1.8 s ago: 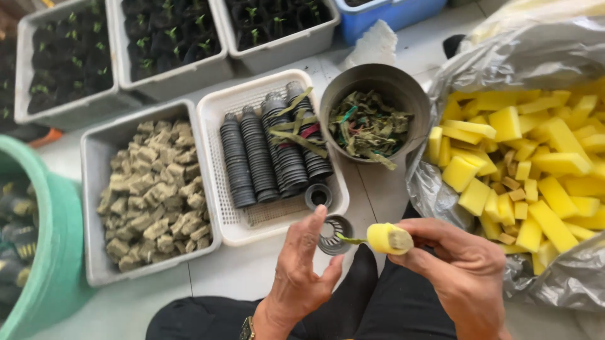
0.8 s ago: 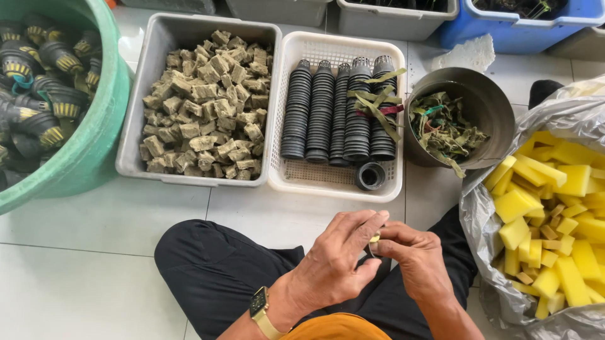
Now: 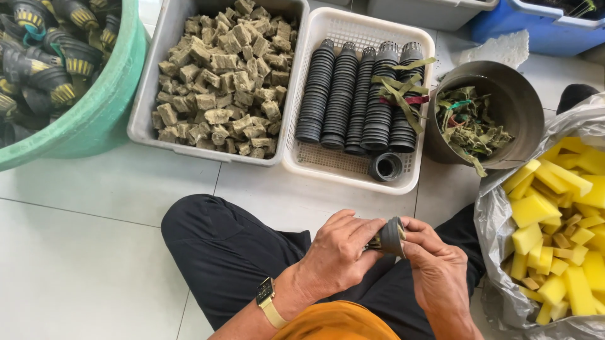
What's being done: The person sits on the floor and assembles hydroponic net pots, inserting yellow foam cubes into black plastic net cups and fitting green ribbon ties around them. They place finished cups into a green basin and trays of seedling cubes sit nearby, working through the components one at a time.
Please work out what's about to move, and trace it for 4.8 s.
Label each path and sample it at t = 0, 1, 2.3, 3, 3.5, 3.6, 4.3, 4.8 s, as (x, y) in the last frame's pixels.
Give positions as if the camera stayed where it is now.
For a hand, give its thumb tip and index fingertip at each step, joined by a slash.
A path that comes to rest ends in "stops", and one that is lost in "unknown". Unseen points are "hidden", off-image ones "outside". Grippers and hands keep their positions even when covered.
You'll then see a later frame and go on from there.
black plastic net cup: (389, 236) (399, 238) (371, 246) (368, 241) (363, 244) (359, 245) (372, 255) (377, 239)
yellow foam plug with rockwool and green ribbon: (388, 237) (384, 239) (365, 245) (364, 236) (359, 242) (355, 241) (367, 254) (371, 239)
left hand: (378, 255)/(383, 223) (378, 258)/(378, 215) (358, 252)/(370, 223) (361, 252)/(369, 219) (360, 259)/(363, 227) (362, 259)/(368, 229) (370, 273)/(378, 247) (366, 258)/(374, 225)
right hand: (402, 246)/(400, 235) (414, 243)/(405, 234) (369, 252)/(369, 239) (342, 289)/(360, 245) (357, 287)/(365, 250) (362, 290)/(371, 251) (347, 291)/(368, 245) (369, 264)/(379, 237)

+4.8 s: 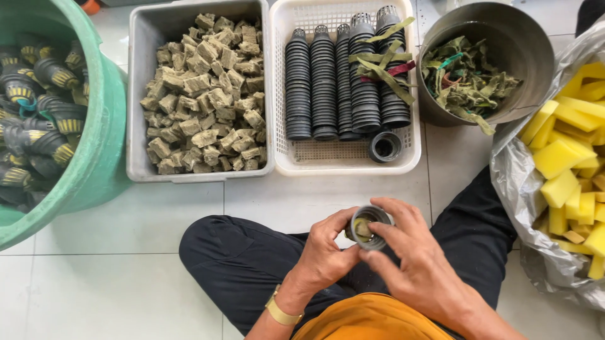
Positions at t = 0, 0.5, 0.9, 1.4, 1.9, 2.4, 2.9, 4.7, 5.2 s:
black plastic net cup: (369, 228) (397, 211) (396, 208) (406, 189) (356, 221) (224, 183) outside hidden hidden
yellow foam plug with rockwool and green ribbon: (363, 229) (387, 221) (390, 219) (397, 199) (356, 224) (232, 194) outside hidden hidden
left hand: (366, 247)/(367, 212) (373, 236)/(379, 232) (381, 235)/(384, 240) (334, 242)/(336, 237) (373, 247)/(369, 216) (257, 193)/(253, 173) (319, 188)/(305, 173) (604, 195)/outside outside
right hand: (367, 254)/(373, 224) (420, 215)/(405, 206) (426, 201)/(404, 209) (432, 190)/(417, 189) (372, 253)/(374, 208) (396, 207)/(394, 202) (387, 197)/(375, 200) unknown

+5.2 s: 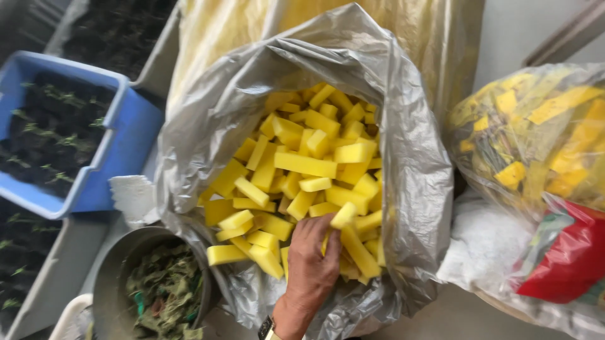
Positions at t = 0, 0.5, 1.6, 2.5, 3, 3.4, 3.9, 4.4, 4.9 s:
yellow foam strip: hidden (270, 292) outside outside outside outside outside outside outside
left hand: (340, 235)/(337, 216) (266, 300)/(264, 274) outside outside outside outside outside outside outside

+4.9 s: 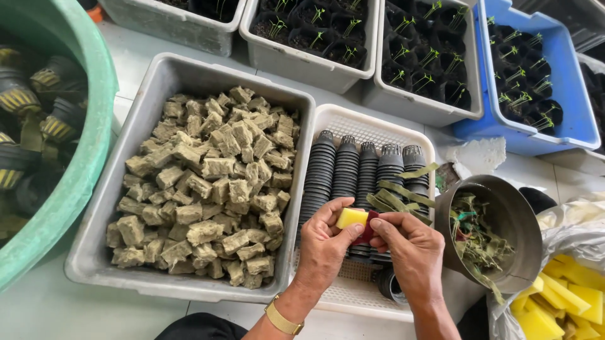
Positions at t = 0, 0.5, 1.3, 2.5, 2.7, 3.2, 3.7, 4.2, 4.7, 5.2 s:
yellow foam strip: (357, 221) (357, 230) (355, 227) (350, 216) (349, 216) (348, 217) (230, 188) (180, 190) (210, 189) (216, 189)
dark red ribbon strip: (367, 229) (362, 233) (357, 234) (356, 231) (354, 238) (351, 237) (274, 221) (180, 200) (219, 208) (221, 203)
left hand: (359, 224)/(355, 204) (364, 229)/(356, 211) (358, 225)/(353, 207) (354, 221)/(352, 201) (355, 223)/(354, 205) (358, 222)/(353, 211) (219, 192)/(227, 179) (176, 196)/(173, 180) (235, 201)/(235, 186) (234, 200)/(232, 186)
right hand: (379, 221)/(375, 217) (377, 224)/(375, 214) (377, 229)/(375, 215) (372, 230)/(371, 217) (367, 226)/(368, 213) (370, 215)/(370, 205) (272, 178)/(265, 171) (249, 195)/(265, 176) (270, 202)/(268, 188) (251, 212)/(252, 182)

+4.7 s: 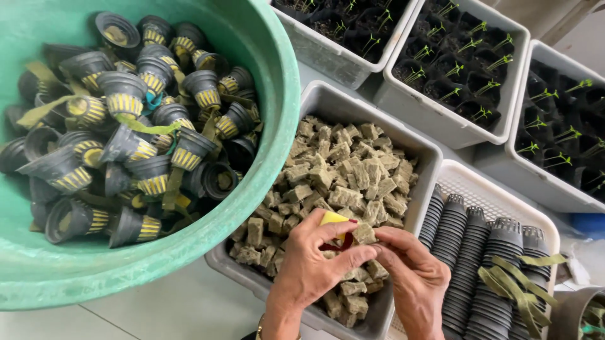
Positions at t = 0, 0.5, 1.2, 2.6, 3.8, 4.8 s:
yellow foam strip: (336, 222) (344, 224) outside outside outside outside
dark red ribbon strip: (338, 243) (344, 239) outside outside hidden hidden
tan rockwool cube: (364, 233) (368, 235) outside outside outside outside
left hand: (361, 242)/(359, 226) (360, 242)/(358, 226) outside outside outside outside
right hand: (380, 249)/(381, 234) (368, 257)/(377, 227) outside outside outside outside

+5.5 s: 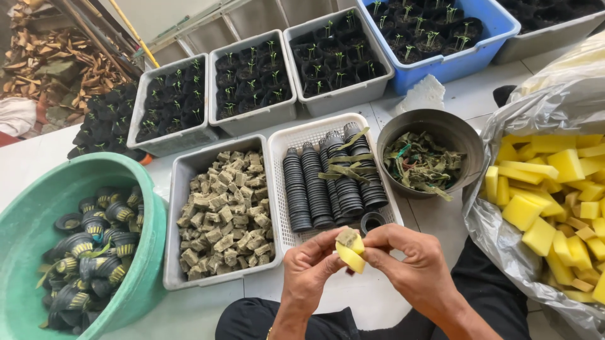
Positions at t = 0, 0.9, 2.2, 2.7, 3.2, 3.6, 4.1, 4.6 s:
yellow foam strip: (351, 253) (333, 238) (356, 260) (365, 244) (378, 220) (392, 213) (397, 223) (407, 242)
dark red ribbon strip: (350, 271) hidden hidden hidden hidden hidden (381, 223) (374, 240)
tan rockwool cube: (347, 238) (326, 238) (349, 259) (365, 239) (385, 212) (401, 205) (403, 212) (421, 228)
black plastic net cup: (372, 223) (372, 223) (372, 223) (372, 223) (372, 223) (372, 223) (363, 222) (361, 244)
left hand: (342, 256)/(342, 228) (328, 244)/(329, 227) (350, 277)/(339, 225) (361, 252)/(356, 232) (376, 230)/(373, 215) (358, 230)/(355, 214) (362, 236)/(361, 229) (366, 264)/(352, 254)
right hand: (365, 253)/(364, 243) (343, 258)/(341, 239) (363, 265)/(357, 251) (372, 258)/(369, 239) (390, 234)/(384, 215) (405, 217)/(401, 204) (408, 225)/(405, 210) (428, 248)/(419, 226)

